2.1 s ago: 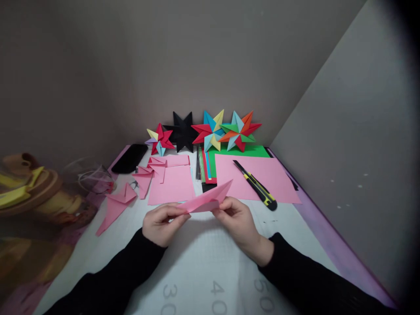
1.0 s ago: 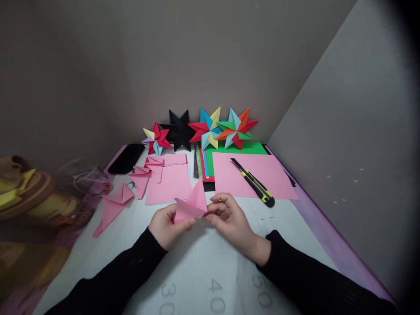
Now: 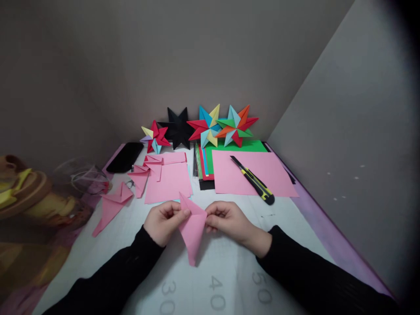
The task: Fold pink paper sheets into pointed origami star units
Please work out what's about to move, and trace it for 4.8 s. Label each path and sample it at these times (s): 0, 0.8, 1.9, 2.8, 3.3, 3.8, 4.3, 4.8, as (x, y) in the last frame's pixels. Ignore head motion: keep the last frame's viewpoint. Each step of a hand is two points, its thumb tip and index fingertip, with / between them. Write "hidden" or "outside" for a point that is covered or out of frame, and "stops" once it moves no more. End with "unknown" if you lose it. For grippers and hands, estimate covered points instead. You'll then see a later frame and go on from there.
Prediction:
partly folded pink origami paper: (193, 226) (194, 228) (202, 204) (206, 215) (206, 202) (201, 205) stops
left hand: (191, 211)/(189, 215) (194, 215)/(192, 223) (186, 219)/(188, 214) (185, 224)/(193, 224) (185, 211)/(178, 217) (202, 220)/(202, 221) (199, 218)/(195, 224) (181, 203)/(174, 215)
right hand: (204, 220)/(204, 220) (205, 228)/(212, 227) (212, 207)/(213, 213) (208, 218)/(208, 221) (210, 209)/(212, 215) (205, 212)/(205, 219) (199, 221)/(203, 230) (200, 221)/(204, 230)

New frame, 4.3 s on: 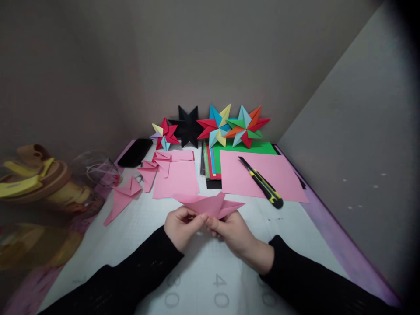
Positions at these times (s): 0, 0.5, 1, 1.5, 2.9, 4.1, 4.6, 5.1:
partly folded pink origami paper: (211, 206) (210, 204) (212, 201) (215, 204) (211, 194) (207, 204) stops
left hand: (207, 216)/(202, 221) (190, 200)/(182, 211) (181, 196)/(177, 188) (187, 204)/(189, 201) (217, 226)/(208, 227) (214, 219)/(205, 230) (213, 225)/(207, 230) (210, 218)/(208, 227)
right hand: (206, 218)/(210, 228) (207, 218)/(210, 228) (211, 215)/(215, 224) (212, 217)/(216, 226) (210, 211)/(216, 218) (209, 217)/(213, 216) (217, 205)/(223, 216) (211, 210)/(214, 219)

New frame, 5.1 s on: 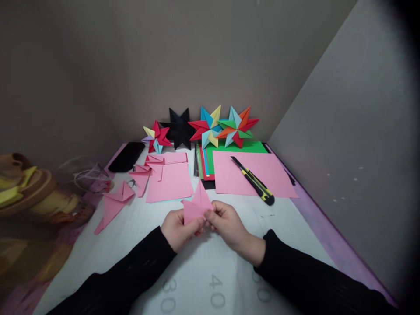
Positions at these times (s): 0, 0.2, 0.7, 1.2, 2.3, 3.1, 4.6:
partly folded pink origami paper: (198, 206) (198, 205) (196, 206) (194, 220) (205, 201) (201, 208) (202, 225)
left hand: (204, 219)/(202, 228) (203, 217)/(201, 229) (202, 215)/(200, 229) (199, 213)/(190, 220) (206, 224)/(203, 234) (203, 218)/(193, 224) (198, 210)/(193, 217)
right hand: (204, 211)/(208, 220) (202, 214)/(208, 220) (209, 204)/(211, 216) (202, 214)/(210, 222) (213, 199)/(219, 208) (209, 200)/(216, 209) (210, 205)/(215, 213)

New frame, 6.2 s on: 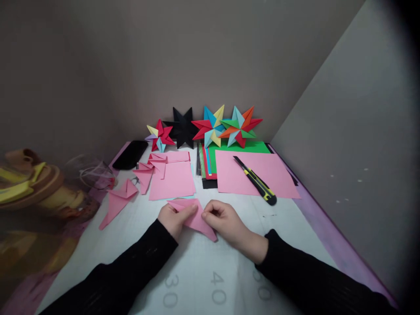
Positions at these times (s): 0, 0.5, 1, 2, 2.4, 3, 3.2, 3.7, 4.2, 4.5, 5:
partly folded pink origami paper: (194, 217) (173, 192) (192, 202) (197, 212) (202, 220) (203, 209) (203, 211) (202, 216) (195, 204) (197, 196) (209, 205)
left hand: (197, 204)/(195, 206) (173, 184)/(170, 182) (160, 178)/(174, 180) (191, 205)/(183, 217) (199, 217)/(189, 227) (190, 207)/(192, 209) (197, 217)/(199, 215) (197, 217)/(196, 214) (175, 197)/(171, 202) (178, 191)/(177, 199) (188, 205)/(194, 196)
right hand: (203, 215)/(207, 219) (202, 217)/(205, 221) (206, 210)/(213, 215) (205, 210)/(208, 216) (200, 217)/(206, 222) (211, 213)/(222, 191) (210, 219)/(205, 214) (210, 213)/(207, 211) (222, 192)/(221, 198) (218, 192)/(217, 181) (211, 201)/(213, 197)

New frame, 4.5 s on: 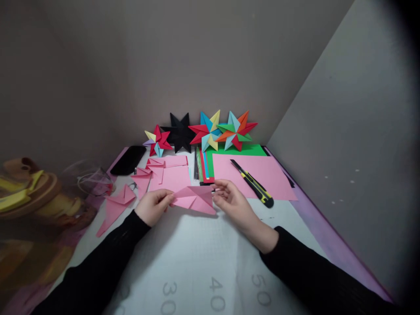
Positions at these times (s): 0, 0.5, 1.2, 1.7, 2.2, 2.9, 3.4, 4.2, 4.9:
partly folded pink origami paper: (195, 199) (208, 209) (206, 208) (205, 205) (207, 201) (201, 207) (198, 192) (193, 194) (193, 196)
left hand: (176, 195)/(175, 203) (187, 208)/(193, 200) (186, 206)/(179, 222) (182, 210)/(174, 221) (185, 207)/(184, 213) (182, 208)/(181, 212) (176, 199)/(176, 205) (184, 200)/(177, 209) (182, 201)/(178, 204)
right hand: (216, 195)/(215, 184) (210, 204)/(211, 200) (206, 212)/(202, 203) (210, 205)/(209, 205) (214, 202)/(216, 185) (223, 198)/(217, 202) (209, 204)/(209, 194) (215, 196)/(205, 203) (205, 210)/(204, 210)

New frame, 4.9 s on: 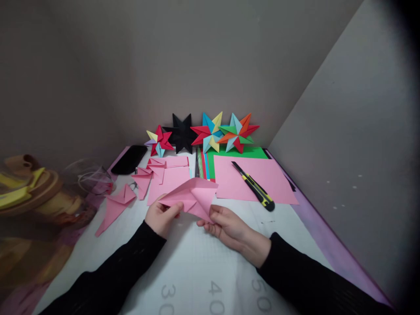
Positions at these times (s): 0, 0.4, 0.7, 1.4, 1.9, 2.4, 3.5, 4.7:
partly folded pink origami paper: (194, 198) (195, 207) (200, 217) (203, 228) (205, 229) (204, 234) (205, 213) (205, 204)
left hand: (183, 202)/(178, 205) (189, 207)/(183, 210) (197, 215)/(192, 212) (196, 216)/(192, 213) (196, 221)/(194, 219) (203, 234)/(202, 226) (194, 227)/(202, 210) (196, 224)/(202, 221)
right hand: (206, 212)/(205, 212) (203, 215)/(202, 219) (204, 214)/(206, 220) (207, 217)/(208, 219) (211, 217)/(208, 220) (212, 221)/(207, 224) (212, 225)/(204, 221) (212, 224)/(209, 226)

